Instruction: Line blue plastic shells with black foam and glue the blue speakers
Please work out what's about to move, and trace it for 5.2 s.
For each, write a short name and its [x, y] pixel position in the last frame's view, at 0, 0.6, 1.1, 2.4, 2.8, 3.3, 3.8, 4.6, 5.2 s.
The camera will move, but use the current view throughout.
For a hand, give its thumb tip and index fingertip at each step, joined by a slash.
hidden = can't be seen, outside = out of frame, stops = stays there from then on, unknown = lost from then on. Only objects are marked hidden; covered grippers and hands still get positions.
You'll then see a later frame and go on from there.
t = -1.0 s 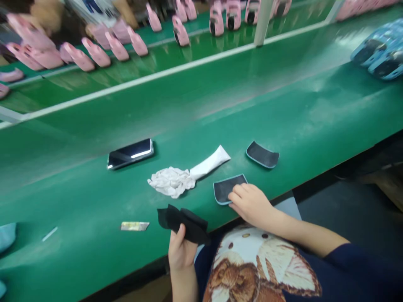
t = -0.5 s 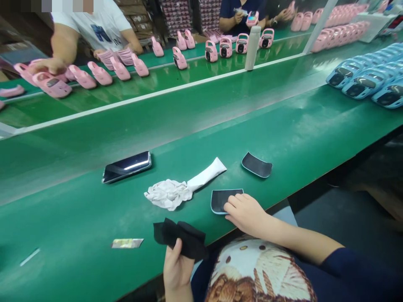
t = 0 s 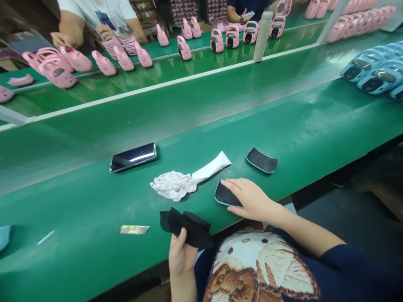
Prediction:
stack of black foam sheets: [186, 226] [187, 226] [201, 202] [202, 193] [199, 194] [203, 191] [212, 199] [206, 203] [210, 215]
blue shell with black lining: [230, 194] [239, 192] [240, 190] [217, 202] [220, 199] [219, 192] [267, 156] [262, 159] [262, 159]
curved blue plastic shell: hidden hidden hidden hidden [210, 205] [221, 194] [230, 186] [232, 189] [233, 203]
left hand: [184, 229]/[172, 217] [185, 227]/[174, 213] [195, 203]/[188, 194] [211, 212]/[214, 198] [205, 211]/[212, 197] [212, 201]/[207, 190] [215, 195]/[208, 186] [203, 202]/[197, 194] [210, 217]/[181, 202]
right hand: [230, 207]/[222, 182] [240, 202]/[230, 179] [240, 201]/[239, 182] [217, 218]/[216, 192] [221, 214]/[220, 191] [221, 206]/[223, 208] [262, 163]/[263, 168] [235, 201]/[229, 177] [222, 206]/[227, 202]

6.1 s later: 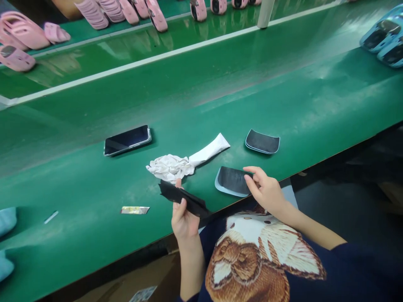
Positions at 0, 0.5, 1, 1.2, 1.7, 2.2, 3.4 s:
left hand: [184, 197]/[177, 189] [188, 195]/[175, 182] [189, 195]/[178, 182] [189, 195]/[178, 183] [189, 195]/[177, 182] [189, 194]/[178, 182] [186, 195]/[172, 182]
right hand: [246, 177]/[243, 172] [230, 198]/[228, 179] [237, 194]/[223, 188] [231, 197]/[223, 187] [233, 193]/[221, 189] [233, 194]/[220, 190] [235, 194]/[232, 167]

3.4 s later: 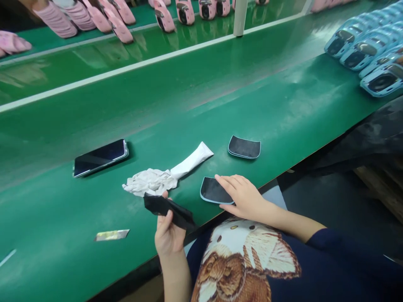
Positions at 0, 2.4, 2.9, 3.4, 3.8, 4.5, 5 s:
stack of black foam sheets: [170, 211] hidden hidden hidden [152, 267] [145, 254] [161, 242]
curved blue plastic shell: [218, 192] hidden [5, 257] stops
black foam sheet: [218, 190] hidden outside stops
stack of blue plastic shells: hidden outside outside outside [165, 223] [174, 210] [173, 215]
right hand: [221, 205]/[215, 177] outside outside [74, 279]/outside [192, 211]/[178, 222] [191, 189]/[180, 198] [181, 216]/[172, 195]

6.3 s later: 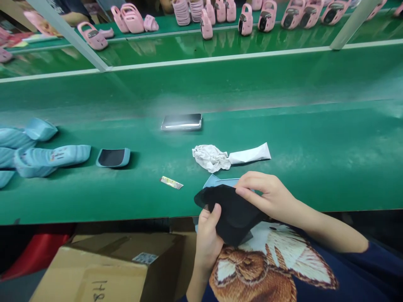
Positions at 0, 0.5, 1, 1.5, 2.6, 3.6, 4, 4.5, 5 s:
stack of black foam sheets: [230, 211] [230, 217] [192, 227] [200, 225] [204, 224] [204, 221] stops
curved blue plastic shell: [230, 181] [230, 181] [230, 181] [230, 181] [230, 181] [230, 181] [230, 181] [232, 194] [232, 195]
black foam sheet: hidden [230, 200] [235, 192] stops
left hand: [226, 203]/[221, 197] [220, 203]/[222, 197] [186, 215]/[187, 215] [195, 214]/[195, 214] stops
right hand: [237, 191]/[236, 197] [238, 185]/[239, 192] [235, 183]/[239, 185] [235, 189]/[227, 173] [234, 205]/[222, 197] [239, 209]/[235, 202] [239, 210]/[230, 201] [241, 208]/[235, 177] [240, 209]/[236, 181]

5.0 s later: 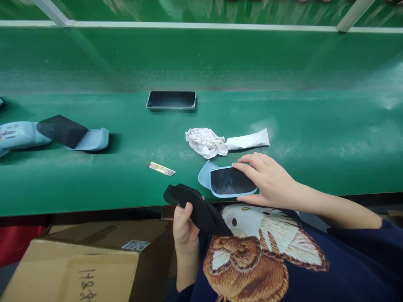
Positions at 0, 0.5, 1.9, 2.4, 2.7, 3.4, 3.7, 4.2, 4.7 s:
stack of black foam sheets: [198, 209] [193, 216] [235, 223] [234, 218] stops
left hand: [191, 202]/[189, 201] [190, 202]/[193, 200] [221, 217]/[231, 207] [218, 215]/[228, 203] [214, 213]/[227, 202] [214, 212]/[229, 202] [213, 213]/[229, 200] [215, 213]/[231, 201] [216, 213]/[233, 200]
right hand: [237, 197]/[234, 167] [240, 192]/[236, 168] [233, 210]/[232, 169] [229, 205]/[232, 167] [227, 198]/[228, 166] [232, 186]/[233, 178] [240, 180]/[239, 162] [253, 180]/[250, 155] [249, 193]/[256, 146]

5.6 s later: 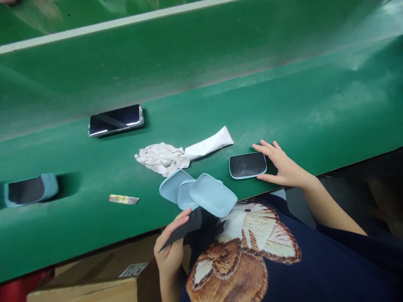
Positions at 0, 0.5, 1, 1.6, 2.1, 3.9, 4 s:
stack of black foam sheets: [192, 228] [189, 230] [185, 231] [189, 231] [189, 227] hidden [201, 225]
right hand: [259, 175]/[255, 149] [252, 176]/[248, 167] [250, 176]/[245, 169] [245, 184]/[240, 174] [200, 223]/[203, 198] [211, 187]/[203, 164] [212, 189]/[205, 167]

